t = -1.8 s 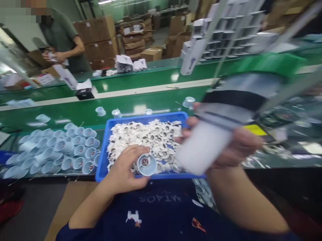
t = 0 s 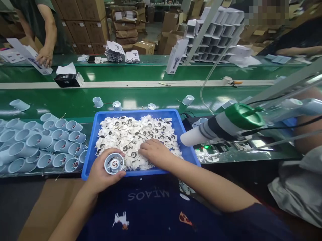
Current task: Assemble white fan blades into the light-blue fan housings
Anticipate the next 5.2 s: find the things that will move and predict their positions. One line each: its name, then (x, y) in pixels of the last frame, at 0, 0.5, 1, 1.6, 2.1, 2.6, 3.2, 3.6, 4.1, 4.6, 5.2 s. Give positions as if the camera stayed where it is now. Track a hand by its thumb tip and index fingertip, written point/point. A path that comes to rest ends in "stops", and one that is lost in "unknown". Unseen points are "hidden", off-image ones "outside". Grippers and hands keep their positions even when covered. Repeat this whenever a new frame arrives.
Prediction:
light-blue fan housing: (114, 163) (104, 164) (122, 165) (125, 164) (105, 126) (99, 106) (119, 109) stops
white fan blade: hidden hidden (139, 157) (129, 162) (105, 125) hidden hidden hidden hidden hidden hidden
light-blue fan housing: hidden hidden hidden hidden hidden hidden (272, 155) (174, 150) (160, 156) (153, 159) (129, 159)
left hand: (125, 169)/(119, 153) (117, 168)/(111, 155) (129, 174)/(125, 153) (134, 169)/(128, 150) (108, 130)/(103, 117) (111, 95)/(107, 85) (134, 133)/(141, 112) (147, 158)/(154, 140) (142, 162)/(148, 148) (138, 163)/(145, 150) (131, 168)/(130, 148)
right hand: (144, 152)/(141, 154) (141, 147)/(138, 149) (141, 156)/(137, 154) (130, 166)/(130, 164) (172, 161)/(167, 163) (233, 153)/(220, 146) (277, 165)/(295, 151) (179, 138)/(165, 141) (164, 143)/(150, 151) (167, 151)/(156, 146) (213, 138)/(229, 121)

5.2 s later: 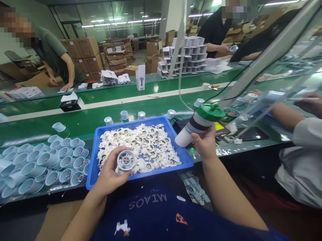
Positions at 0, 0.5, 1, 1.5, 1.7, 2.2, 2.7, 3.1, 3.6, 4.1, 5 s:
white dispenser with green cap: (198, 125) (177, 113) (170, 118) (196, 112) (221, 121) (210, 121) stops
light-blue fan housing: (126, 161) (142, 171) (142, 176) (136, 164) (96, 165) (95, 169) (95, 166) (118, 168) (120, 170) (126, 175) (128, 158)
white fan blade: hidden hidden hidden hidden hidden hidden hidden (124, 167) (125, 171) (130, 177) (126, 164)
left hand: (129, 169)/(126, 151) (146, 183)/(147, 160) (156, 181)/(145, 171) (143, 177)/(139, 157) (108, 171)/(101, 160) (110, 174)/(102, 162) (109, 172)/(100, 159) (129, 175)/(126, 158) (129, 179)/(128, 160) (135, 179)/(135, 169) (135, 170)/(126, 154)
right hand: (190, 133)/(201, 119) (185, 120)/(156, 110) (162, 134)/(150, 126) (193, 124)/(173, 110) (208, 125)/(202, 119) (145, 153)/(143, 155) (148, 155)/(147, 154) (129, 166)/(123, 163) (129, 172)/(124, 168) (130, 181)/(131, 179) (150, 173)/(147, 165)

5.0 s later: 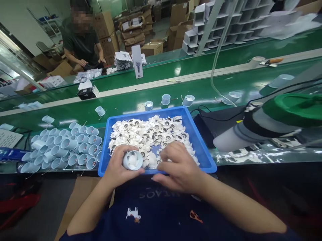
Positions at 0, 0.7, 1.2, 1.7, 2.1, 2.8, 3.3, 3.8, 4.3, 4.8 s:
white dispenser with green cap: (264, 124) (264, 124) (264, 124) (264, 124) (246, 110) (223, 115) (209, 115) (281, 124) stops
light-blue fan housing: (133, 160) (142, 94) (141, 102) (152, 103) stops
white fan blade: (133, 160) (140, 94) hidden hidden hidden hidden hidden hidden hidden hidden
light-blue fan housing: (166, 100) (166, 100) (166, 100) (169, 90) (121, 140) (160, 177) (157, 178) (125, 161) (130, 167) (149, 164)
white fan blade: hidden hidden hidden hidden hidden hidden hidden hidden (175, 155) (155, 161)
left hand: (142, 167)/(133, 150) (139, 99)/(138, 95) (144, 101)/(142, 98) (182, 90)/(178, 87) (133, 143)/(126, 128) (177, 183)/(168, 168) (163, 190)/(161, 156) (136, 166)/(131, 146) (138, 171)/(133, 155) (153, 171)/(151, 154)
right hand: (156, 181)/(155, 167) (251, 182)/(239, 188) (247, 174)/(234, 181) (271, 181)/(265, 168) (225, 122)/(232, 110) (210, 148)/(173, 133) (221, 139)/(181, 129) (188, 151)/(194, 149) (177, 159)/(172, 155) (154, 166)/(154, 158)

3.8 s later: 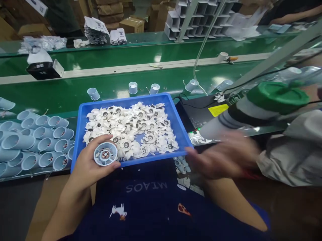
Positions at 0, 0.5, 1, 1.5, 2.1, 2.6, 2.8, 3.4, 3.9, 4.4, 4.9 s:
white dispenser with green cap: (247, 112) (247, 112) (247, 112) (247, 112) (247, 112) (247, 112) (247, 112) (247, 112) (223, 98) (311, 51) hidden
light-blue fan housing: (106, 155) (111, 160) (133, 154) (127, 154) (128, 151) (129, 152) (105, 133) hidden hidden (106, 98) (106, 98)
white fan blade: hidden (159, 141) (141, 152) (133, 152) (135, 150) (131, 151) (107, 133) hidden hidden hidden hidden
light-blue fan housing: (93, 94) (93, 94) (93, 94) (93, 94) (93, 94) (93, 94) (93, 94) (93, 94) (114, 67) (140, 158) (153, 172)
left hand: (119, 160)/(112, 138) (122, 165)/(114, 148) (139, 161)/(136, 144) (134, 156)/(131, 140) (133, 155)/(132, 138) (132, 158)/(126, 139) (110, 138)/(106, 125) (114, 81)/(111, 73) (114, 86)/(109, 73) (147, 167)/(142, 139) (171, 178)/(157, 163)
right hand: (173, 137)/(178, 134) (160, 145)/(156, 142) (141, 158)/(140, 148) (139, 154)/(134, 148) (142, 150)/(137, 146) (136, 157)/(139, 158) (172, 145)/(166, 150) (217, 159)/(213, 160) (205, 110)/(220, 97) (282, 82)/(217, 82) unknown

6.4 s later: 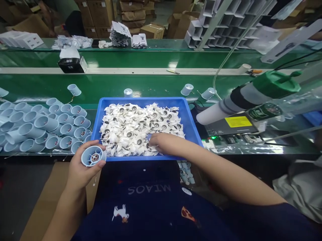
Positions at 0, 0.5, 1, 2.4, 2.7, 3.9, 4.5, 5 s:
white dispenser with green cap: (244, 98) (244, 98) (244, 98) (244, 98) (247, 99) (276, 100) (303, 126) (254, 104)
light-blue fan housing: (93, 156) (108, 152) (137, 158) (152, 88) stops
white fan blade: hidden (154, 136) (148, 153) hidden hidden hidden hidden hidden
light-blue fan housing: hidden hidden hidden hidden (72, 88) (161, 164) (100, 145) (90, 150)
left hand: (106, 158)/(98, 143) (118, 158)/(108, 140) (141, 164)/(139, 145) (93, 98)/(89, 95) (79, 96)/(68, 85) (177, 171)/(163, 159) (115, 147)/(108, 125) (106, 151)/(94, 135)
right hand: (157, 147)/(151, 149) (157, 142)/(151, 140) (149, 158)/(144, 151) unknown

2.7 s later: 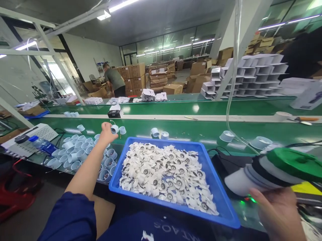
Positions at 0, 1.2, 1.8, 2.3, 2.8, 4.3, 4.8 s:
white dispenser with green cap: (270, 180) (217, 158) (314, 193) (256, 160) stops
light-blue fan housing: (114, 129) (174, 195) (131, 168) (119, 171) (120, 172) (141, 158) hidden
white fan blade: hidden hidden hidden hidden (176, 186) (138, 166) hidden
left hand: (117, 134)/(113, 127) (185, 217)/(173, 200) (133, 177)/(131, 158) (126, 179)/(120, 164) (124, 178)/(120, 166) (141, 171)/(138, 162) (142, 130)/(141, 125)

